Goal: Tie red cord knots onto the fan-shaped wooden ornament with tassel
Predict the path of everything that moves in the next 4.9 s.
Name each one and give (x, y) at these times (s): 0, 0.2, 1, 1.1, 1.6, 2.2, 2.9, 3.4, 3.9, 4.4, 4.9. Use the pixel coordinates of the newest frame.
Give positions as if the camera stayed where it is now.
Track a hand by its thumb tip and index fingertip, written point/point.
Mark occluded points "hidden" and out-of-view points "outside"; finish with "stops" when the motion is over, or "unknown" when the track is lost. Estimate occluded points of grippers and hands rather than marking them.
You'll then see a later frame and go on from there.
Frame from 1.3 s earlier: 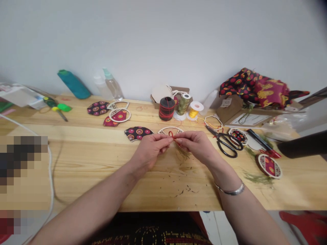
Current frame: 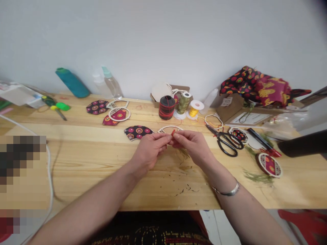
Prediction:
left hand: (175, 136)/(175, 138) (175, 137)/(175, 140) (176, 137)/(176, 141) (176, 137)/(175, 140) (177, 144)/(180, 146) (177, 145)/(179, 146) (179, 144)/(183, 138) (176, 141)/(179, 141) (178, 142)/(178, 142) (176, 138)/(176, 138) (173, 135)/(173, 136)
right hand: (174, 134)/(171, 137) (172, 136)/(173, 137) (178, 134)/(178, 138) (179, 133)/(178, 137) (177, 133)/(179, 137) (176, 132)/(179, 138) (174, 136)/(175, 139) (174, 137)/(174, 140) (174, 136)/(177, 140) (172, 139)/(173, 142) (179, 135)/(177, 139)

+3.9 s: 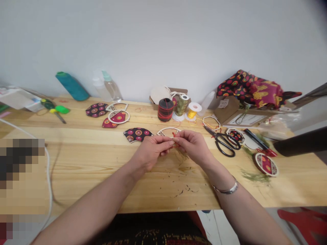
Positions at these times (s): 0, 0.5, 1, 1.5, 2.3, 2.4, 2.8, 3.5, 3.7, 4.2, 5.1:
left hand: (177, 143)/(176, 143) (174, 139)/(174, 139) (172, 136)/(172, 138) (171, 136)/(170, 137) (175, 139)/(175, 142) (175, 140)/(174, 143) (175, 141)/(175, 143) (174, 138)/(174, 142) (177, 142)/(176, 143) (176, 149)/(182, 148) (175, 143)/(177, 142)
right hand: (172, 138)/(175, 141) (171, 140)/(172, 144) (177, 136)/(176, 141) (171, 148)/(169, 148) (172, 136)/(168, 139) (171, 138)/(168, 140) (172, 138)/(169, 140) (176, 136)/(175, 140) (176, 136)/(175, 141) (174, 135)/(177, 141) (172, 139)/(173, 142)

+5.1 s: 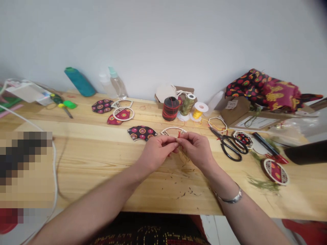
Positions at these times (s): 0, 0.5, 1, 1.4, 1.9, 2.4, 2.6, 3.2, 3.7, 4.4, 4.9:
left hand: (179, 143)/(182, 142) (179, 144)/(179, 145) (180, 144)/(179, 146) (180, 146)/(183, 136) (179, 143)/(180, 143) (179, 143)/(180, 144) (179, 141)/(179, 143) (177, 138)/(176, 140) (176, 136)/(175, 138) (178, 139)/(179, 140) (180, 140)/(181, 140)
right hand: (177, 139)/(177, 142) (176, 138)/(179, 141) (176, 138)/(179, 142) (177, 139)/(178, 142) (176, 139)/(178, 142) (175, 139)/(177, 141) (178, 135)/(178, 143) (181, 139)/(180, 142) (173, 147)/(171, 148) (180, 134)/(177, 136) (178, 138)/(175, 137)

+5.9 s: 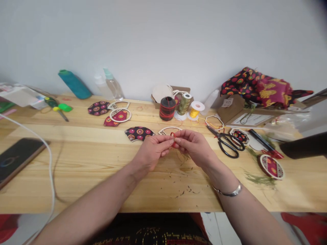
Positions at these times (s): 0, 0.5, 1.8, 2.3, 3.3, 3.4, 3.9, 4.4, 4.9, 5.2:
left hand: (178, 140)/(180, 141) (178, 141)/(178, 143) (178, 143)/(178, 145) (179, 144)/(177, 145) (175, 147)/(178, 146) (174, 146)/(175, 146) (175, 142)/(172, 128) (176, 143)/(179, 143) (178, 142)/(177, 143) (177, 139)/(174, 141)

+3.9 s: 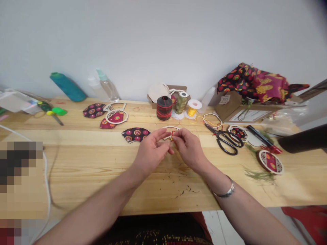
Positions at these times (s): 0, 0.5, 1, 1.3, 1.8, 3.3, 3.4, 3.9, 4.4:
left hand: (172, 142)/(169, 128) (173, 143)/(176, 143) (175, 142)/(174, 143) (173, 139)/(171, 142) (170, 136)/(168, 137) (175, 141)/(174, 144) stops
right hand: (174, 137)/(173, 140) (172, 138)/(172, 141) (171, 138)/(172, 141) (173, 138)/(169, 139) (173, 143)/(171, 145) (170, 137)/(169, 139) (168, 141)/(168, 139) (172, 135)/(168, 137) (170, 140)/(170, 140)

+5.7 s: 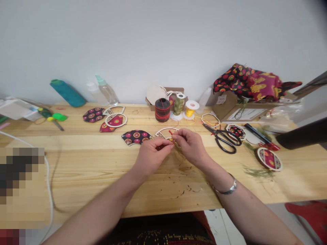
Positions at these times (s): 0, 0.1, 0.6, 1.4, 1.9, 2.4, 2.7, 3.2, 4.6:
left hand: (174, 145)/(176, 146) (173, 146)/(177, 146) (173, 148)/(175, 146) (173, 149)/(176, 146) (169, 142)/(169, 135) (172, 143)/(175, 143) (171, 141)/(173, 144) (172, 143)/(175, 138) (171, 141)/(171, 147)

